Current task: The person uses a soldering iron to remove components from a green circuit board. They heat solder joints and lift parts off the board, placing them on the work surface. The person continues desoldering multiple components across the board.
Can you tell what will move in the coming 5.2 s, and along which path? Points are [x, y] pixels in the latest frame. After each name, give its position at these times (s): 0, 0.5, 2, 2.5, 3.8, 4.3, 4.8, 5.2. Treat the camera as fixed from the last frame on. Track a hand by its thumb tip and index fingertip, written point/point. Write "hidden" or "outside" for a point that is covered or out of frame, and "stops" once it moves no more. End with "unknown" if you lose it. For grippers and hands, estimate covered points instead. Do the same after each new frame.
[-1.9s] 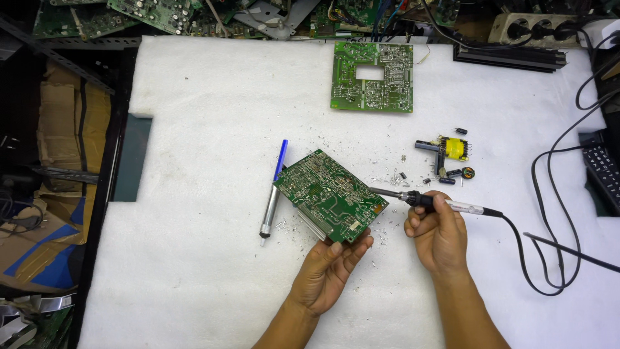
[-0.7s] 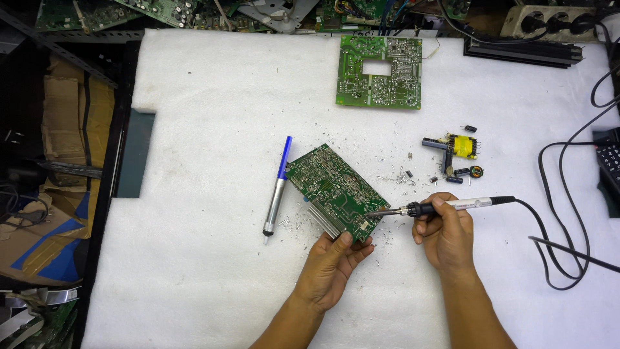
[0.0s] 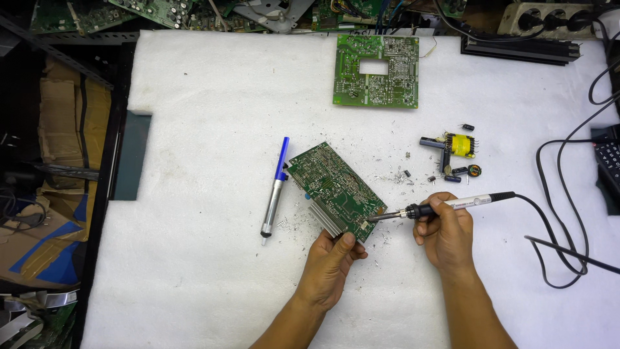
green circuit board with heatsink: [333, 190] [335, 195] [342, 184] [337, 190] [340, 178] stops
soldering iron: [436, 207] [440, 207] [428, 206] [428, 210] [406, 217] [410, 209] [405, 212] [401, 219]
left hand: [351, 234]/[352, 222] [358, 240]/[360, 231] [346, 236]/[344, 230] [340, 234]/[340, 223] [364, 218]/[345, 215] [363, 209]/[355, 208] [357, 214]/[347, 214] [351, 227]/[335, 210]
right hand: [433, 199]/[431, 208] [437, 200]/[437, 204] [423, 197]/[427, 203] [420, 202]/[421, 208] [381, 214]/[400, 206] [388, 211]/[408, 200] [381, 215]/[403, 201] [375, 225]/[396, 208]

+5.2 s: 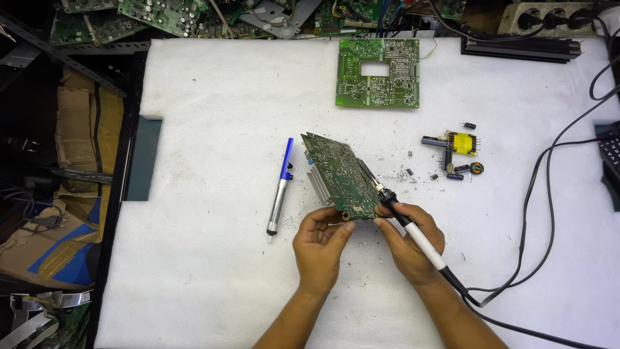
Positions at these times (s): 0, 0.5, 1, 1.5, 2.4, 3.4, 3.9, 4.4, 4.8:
soldering iron: [401, 216] [399, 218] [400, 218] [455, 215] [429, 215] [427, 216] stops
left hand: [352, 225]/[337, 209] [354, 223]/[346, 221] [353, 224]/[346, 225] [352, 229]/[348, 222] [349, 230]/[341, 223] [347, 232]/[341, 225] [354, 229]/[344, 222] [348, 231]/[342, 226] [353, 231]/[344, 227]
right hand: [376, 223]/[396, 205] [376, 223]/[394, 208] [376, 225]/[397, 207] [458, 214]/[445, 205] [432, 208]/[415, 212] [427, 209]/[413, 213] stops

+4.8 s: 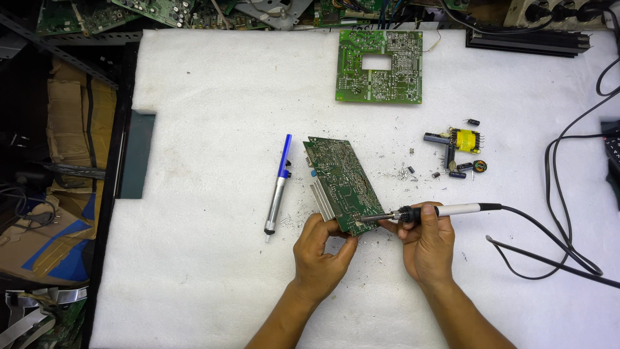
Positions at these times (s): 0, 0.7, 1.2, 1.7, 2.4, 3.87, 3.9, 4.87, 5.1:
green circuit board with heatsink: [343, 185] [345, 185] [346, 185] [346, 185] [346, 185] [349, 183] [349, 183] [363, 181] [362, 181]
soldering iron: [427, 212] [427, 211] [428, 213] [428, 214] [424, 211] [443, 215] [449, 219] [476, 263] [476, 263]
left hand: [354, 231]/[345, 228] [353, 231]/[345, 230] [351, 234]/[346, 230] [350, 234]/[345, 230] [351, 233]/[346, 230] [355, 233]/[349, 229] [356, 233]/[350, 229] [374, 230]/[369, 225] [374, 230]/[370, 226]
right hand: [428, 206]/[415, 210] [428, 205]/[415, 212] [434, 203]/[414, 214] [432, 204]/[413, 214] [425, 202]/[413, 213] [445, 206]/[434, 213] [450, 209]/[438, 214] [462, 253]/[461, 245] [462, 252]/[460, 245]

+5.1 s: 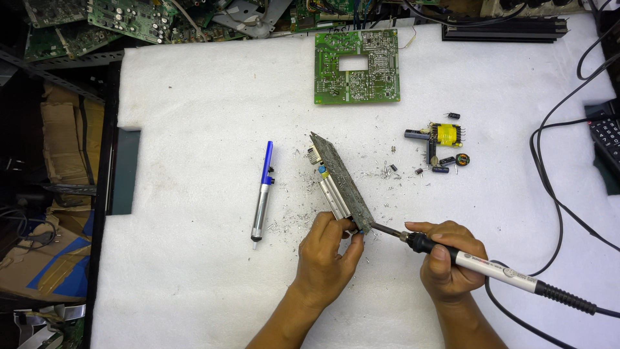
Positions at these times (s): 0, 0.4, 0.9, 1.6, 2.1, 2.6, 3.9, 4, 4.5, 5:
green circuit board with heatsink: [341, 182] [342, 182] [343, 184] [335, 179] [333, 181] [331, 179] [329, 183] [327, 182] [327, 187] [327, 190]
soldering iron: [455, 257] [455, 258] [448, 257] [424, 228] [409, 216] [412, 210] [405, 224] [401, 224] [406, 224] [409, 222]
left hand: [355, 231]/[351, 226] [356, 231]/[352, 227] [357, 231]/[352, 229] [348, 225]/[342, 220] [347, 221]/[336, 211] [342, 213]/[341, 207] [343, 227]/[332, 218] [341, 227]/[331, 216] [340, 229]/[331, 234] [341, 235]/[332, 238]
right hand: [441, 248]/[441, 240] [439, 248]/[439, 241] [426, 242]/[431, 241] [401, 226]/[408, 212] [373, 222]/[395, 200] [379, 216]/[395, 199] [373, 224]/[392, 209] [370, 225]/[389, 211] [374, 224]/[394, 208] [376, 225]/[396, 206]

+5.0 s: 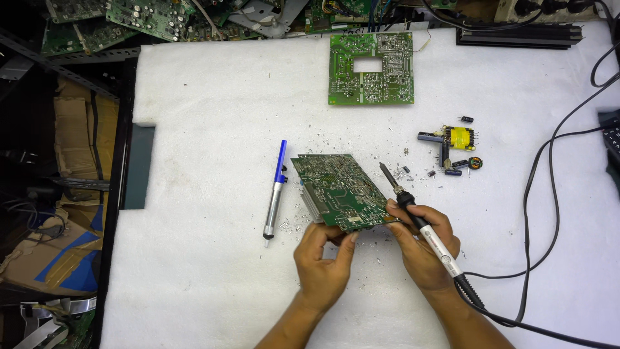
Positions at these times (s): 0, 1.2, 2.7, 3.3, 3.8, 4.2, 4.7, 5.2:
green circuit board with heatsink: [341, 190] [357, 196] [355, 197] [357, 196] [352, 188] stops
soldering iron: [422, 224] [470, 250] [457, 272] [464, 260] [431, 220] [441, 223] [443, 215] [444, 213]
left hand: [355, 235]/[346, 238] [364, 244]/[355, 243] [367, 242]/[355, 248] [366, 240]/[357, 244] [361, 230]/[347, 234] [366, 229]/[345, 224] [364, 219]/[370, 218] [374, 232]/[340, 218]
right hand: [389, 226]/[410, 208] [461, 241]/[452, 238] [443, 258]/[441, 252] [450, 251]/[449, 245] [391, 240]/[418, 204] [407, 230]/[426, 209] [404, 219]/[426, 200] [407, 217]/[431, 199]

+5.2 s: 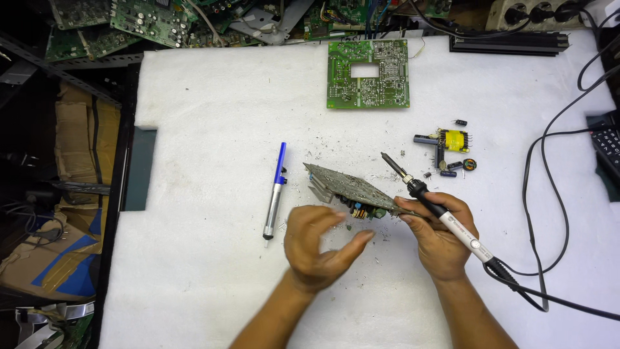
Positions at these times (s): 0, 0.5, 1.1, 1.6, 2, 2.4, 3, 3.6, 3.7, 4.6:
green circuit board with heatsink: [353, 191] [348, 192] [334, 198] [342, 198] [342, 196] [344, 195] [343, 202] [338, 192] [334, 193] [346, 166]
soldering iron: [441, 212] [428, 225] [401, 242] [417, 233] [416, 233] [421, 229] [419, 235] [415, 225] [408, 229] [402, 206]
left hand: [373, 230]/[340, 217] [348, 223]/[345, 219] [322, 231]/[318, 229] [339, 232]/[316, 221] [343, 225]/[328, 219] [340, 218]/[334, 218] [337, 236]/[328, 228] [343, 226]/[333, 218] [339, 231]/[327, 223] [343, 207]/[337, 204]
right hand: [405, 217]/[428, 199] [390, 232]/[413, 212] [368, 242]/[388, 227] [384, 230]/[406, 220] [383, 228]/[407, 218] [389, 225]/[410, 213] [386, 236]/[407, 225] [381, 226]/[403, 211] [373, 231]/[396, 215] [373, 204]/[388, 189]

